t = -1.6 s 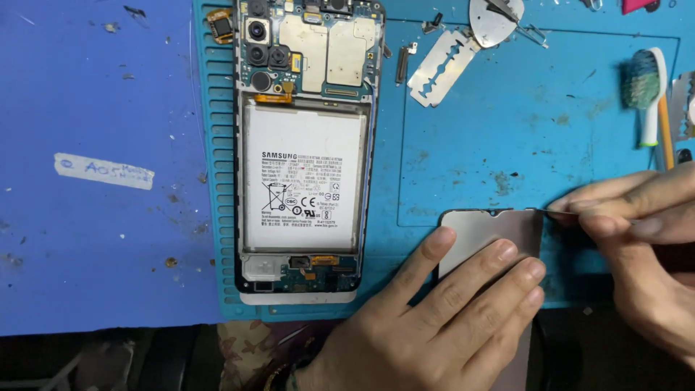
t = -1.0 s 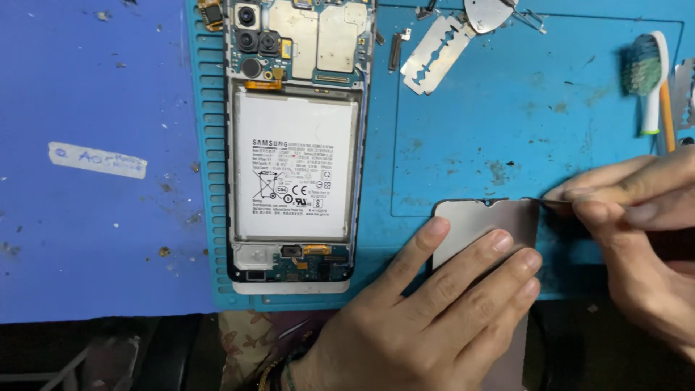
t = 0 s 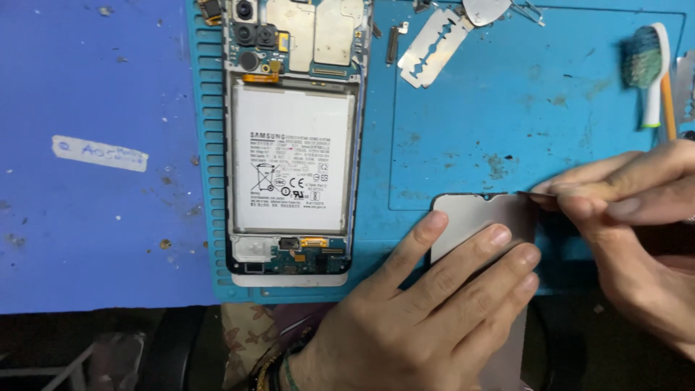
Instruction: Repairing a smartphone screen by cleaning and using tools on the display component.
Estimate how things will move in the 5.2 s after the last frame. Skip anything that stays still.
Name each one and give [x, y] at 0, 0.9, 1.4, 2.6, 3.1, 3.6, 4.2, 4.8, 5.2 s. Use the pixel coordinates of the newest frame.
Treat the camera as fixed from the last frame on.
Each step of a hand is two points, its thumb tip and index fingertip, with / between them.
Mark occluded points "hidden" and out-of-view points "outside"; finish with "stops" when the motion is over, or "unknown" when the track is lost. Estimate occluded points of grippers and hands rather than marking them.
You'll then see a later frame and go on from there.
metal scalpel: [604, 201] [604, 197] [601, 195] [602, 194] [609, 192] stops
left hand: [506, 307]/[527, 281] [509, 302]/[526, 279] [506, 303]/[530, 283] [503, 300]/[521, 279] [505, 307]/[523, 281] [504, 309]/[524, 282] [509, 323]/[526, 277] [504, 308]/[525, 286] [504, 317]/[524, 286]
right hand: [574, 193]/[606, 196] [581, 188]/[594, 194] [583, 186]/[583, 184] [583, 184]/[606, 182] [587, 178]/[575, 193] [585, 180]/[573, 197] [587, 180]/[617, 176] [592, 180]/[609, 186] [591, 177]/[603, 183]

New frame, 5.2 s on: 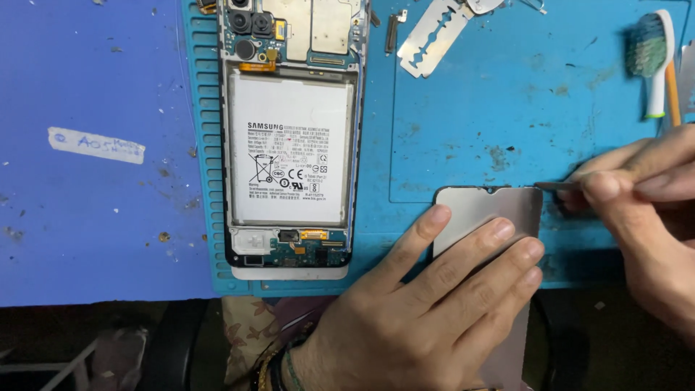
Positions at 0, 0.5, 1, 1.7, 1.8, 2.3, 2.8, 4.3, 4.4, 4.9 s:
metal scalpel: [623, 186] [623, 189] [624, 197] [627, 191] [616, 193] [604, 210] [605, 204] [604, 200] [595, 198] [615, 191]
left hand: [510, 311]/[531, 280] [516, 322]/[535, 279] [516, 317]/[531, 274] [516, 339]/[531, 281] [512, 339]/[528, 278] [502, 314]/[524, 282] [502, 306]/[521, 286] stops
right hand: [600, 173]/[612, 179] [596, 177]/[613, 174] [581, 192]/[614, 195] [608, 190]/[584, 189] [581, 188]/[612, 182] [573, 195]/[589, 197] [577, 192]/[615, 195] [579, 193]/[619, 187] [552, 188]/[554, 199] [588, 185]/[594, 183]

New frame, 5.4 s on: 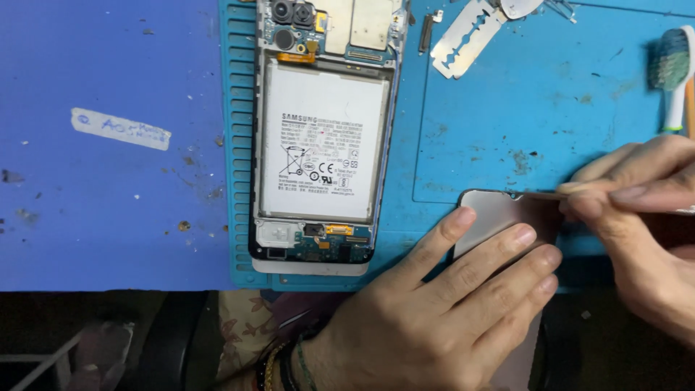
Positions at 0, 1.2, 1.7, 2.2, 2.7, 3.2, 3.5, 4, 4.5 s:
metal scalpel: [619, 201] [642, 186] [632, 195] [627, 194] [616, 193] stops
right hand: [584, 200]/[620, 190] [616, 181]/[608, 166] [631, 193]/[617, 182] [610, 191]/[597, 195] [593, 193]/[622, 177] [598, 194]/[633, 181] [594, 194]/[618, 183] [604, 193]/[633, 178] [592, 191]/[619, 185]

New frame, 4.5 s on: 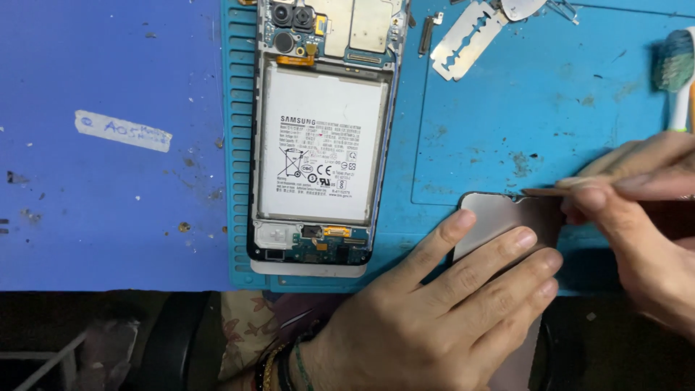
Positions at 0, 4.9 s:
metal scalpel: [619, 193] outside
right hand: [590, 191]/[617, 185] [624, 163]/[684, 184]

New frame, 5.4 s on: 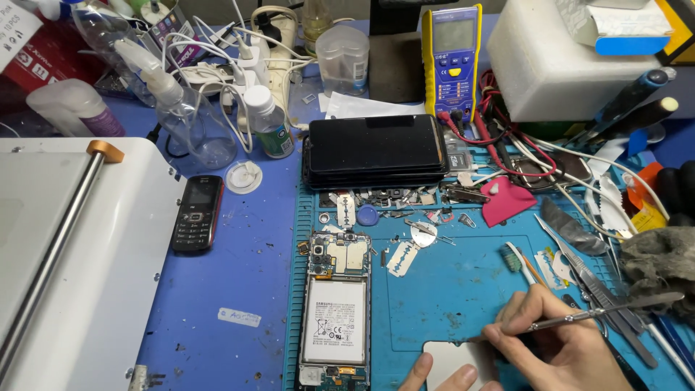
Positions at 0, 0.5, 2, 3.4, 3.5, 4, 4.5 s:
metal scalpel: [589, 315] [592, 318] [527, 358] [516, 358] stops
grey phone display panel: hidden [460, 385] outside stops
right hand: [492, 340]/[516, 344] [493, 345]/[518, 346] [514, 362]/[520, 358] [506, 357]/[512, 346] [501, 358]/[512, 366] [507, 360]/[516, 350] [496, 357]/[514, 361]

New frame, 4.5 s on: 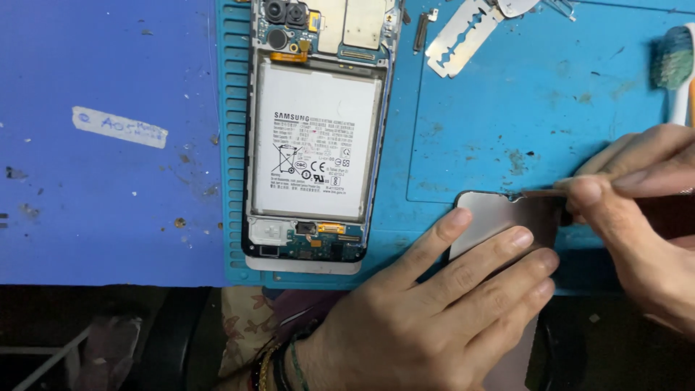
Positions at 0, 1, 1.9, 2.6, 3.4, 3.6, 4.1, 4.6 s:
metal scalpel: [615, 191] [617, 192] [624, 189] [608, 194] [616, 192] [603, 198] [612, 195] [639, 191]
left hand: [521, 311]/[547, 288] [516, 320]/[540, 286] [517, 312]/[541, 290] [519, 344]/[538, 287] [518, 337]/[536, 288] [517, 350]/[533, 289] [521, 339]/[539, 290] [514, 317]/[542, 300]
right hand: [575, 180]/[606, 192] [585, 184]/[611, 192] [609, 185]/[638, 167] [579, 190]/[606, 185] [594, 187]/[615, 175] [571, 188]/[607, 194] [592, 193]/[622, 178] [630, 186]/[613, 174]

